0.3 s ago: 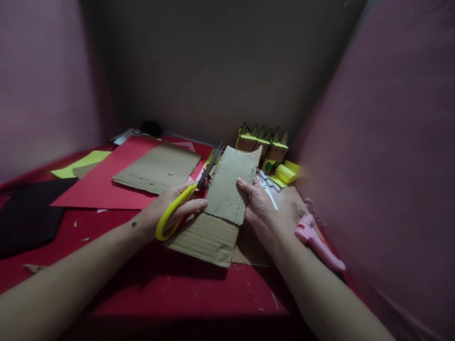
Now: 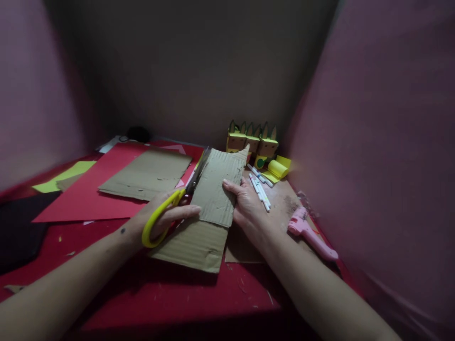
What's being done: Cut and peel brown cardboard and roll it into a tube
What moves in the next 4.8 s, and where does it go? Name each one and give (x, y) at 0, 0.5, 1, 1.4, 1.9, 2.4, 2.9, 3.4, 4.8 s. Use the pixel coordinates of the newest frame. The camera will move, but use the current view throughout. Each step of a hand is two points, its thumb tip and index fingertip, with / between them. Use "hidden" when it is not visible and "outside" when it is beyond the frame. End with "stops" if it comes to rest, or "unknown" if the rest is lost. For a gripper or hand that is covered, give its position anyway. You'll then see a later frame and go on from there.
yellow and red handled scissors: (178, 194) (175, 197) (173, 196) (173, 199) (182, 204) (186, 203) (185, 198) (175, 196) (180, 200)
small corrugated cardboard rectangle: (218, 188) (220, 187) (219, 187) (219, 189) (220, 194) (221, 193) (225, 189) (226, 196) (223, 200)
long cardboard strip with pointed tip: (201, 231) (200, 235) (200, 236) (200, 236) (201, 239) (201, 237) (205, 238) (210, 245) (206, 250)
right hand: (222, 183)/(232, 173) (231, 175)/(229, 163) (235, 167)/(230, 159) (244, 158)/(244, 152) (246, 160)/(243, 159) (238, 163)/(237, 162) (241, 161)/(242, 160) (235, 170)/(226, 172) (239, 176)/(229, 175)

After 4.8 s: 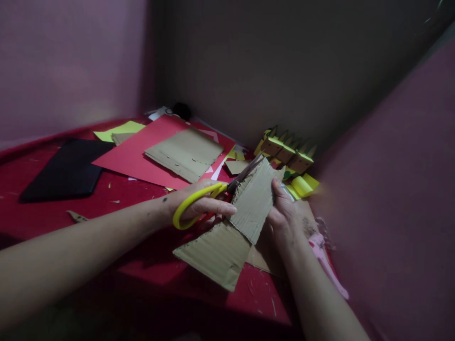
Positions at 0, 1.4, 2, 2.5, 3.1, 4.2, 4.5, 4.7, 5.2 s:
yellow and red handled scissors: (225, 188) hidden (222, 183) (220, 181) (223, 184) (218, 176) (217, 174) (217, 175) (131, 144)
small corrugated cardboard rectangle: (254, 200) (254, 196) (258, 198) (252, 198) (247, 201) (247, 194) (249, 194) (248, 195) (307, 160)
long cardboard strip with pointed tip: (227, 240) (222, 232) (224, 242) (222, 237) (218, 237) (214, 230) (213, 231) (210, 234) (248, 154)
right hand: (269, 181)/(261, 177) (275, 178)/(271, 173) (277, 178)/(270, 169) (271, 179)/(262, 175) (262, 182)/(260, 179) (261, 191)/(255, 185) (254, 200)/(247, 186) (253, 198)/(248, 182) (302, 164)/(309, 155)

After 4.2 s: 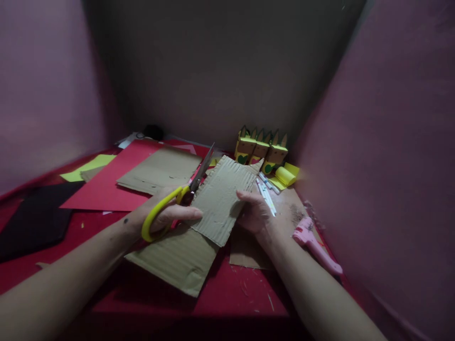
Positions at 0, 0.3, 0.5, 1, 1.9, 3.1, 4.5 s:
yellow and red handled scissors: (186, 190) (184, 189) (183, 189) (82, 183) (206, 219) (214, 218) (210, 210)
small corrugated cardboard rectangle: (221, 200) (222, 200) (220, 201) (262, 155) (269, 170) (266, 173) (261, 175)
long cardboard strip with pointed tip: (192, 244) (190, 246) (186, 249) (208, 163) (219, 159) (224, 159) (218, 164)
left hand: (203, 214)/(202, 211) (200, 215)/(202, 205) (200, 213)/(197, 207) (131, 185)/(127, 174) (215, 241)/(217, 230) (206, 236)/(213, 231) (213, 214)/(213, 226)
right hand: (234, 194)/(229, 188) (226, 204)/(220, 191) (223, 203)/(220, 188) (257, 160)/(264, 150) (262, 170)/(266, 164) (263, 172)/(268, 167) (255, 174)/(260, 167)

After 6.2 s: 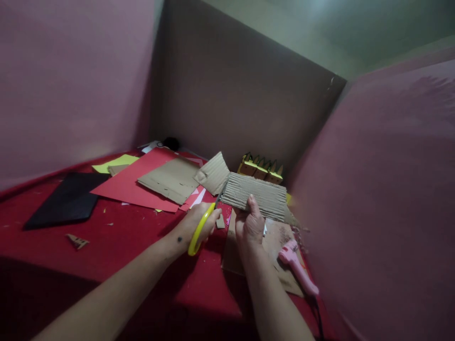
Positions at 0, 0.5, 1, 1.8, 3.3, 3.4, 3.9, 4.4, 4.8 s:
yellow and red handled scissors: (213, 206) (209, 201) (210, 205) (212, 209) stops
long cardboard strip with pointed tip: (290, 216) (286, 214) (277, 213) (278, 215) stops
plain cardboard offcut: (213, 174) (167, 189) stops

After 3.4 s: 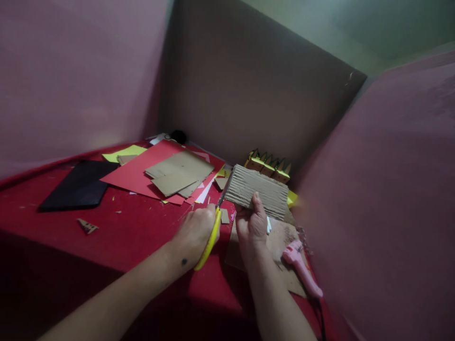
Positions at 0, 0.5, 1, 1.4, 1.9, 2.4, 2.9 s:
yellow and red handled scissors: (218, 209) (217, 208) (218, 206) (217, 206) (216, 203) (204, 193) (213, 209)
left hand: (214, 214)/(211, 219) (219, 212)/(213, 217) (213, 216)/(213, 222) (211, 218)/(211, 223) (219, 205)/(214, 218) (216, 199)/(212, 205) (213, 218)/(213, 220)

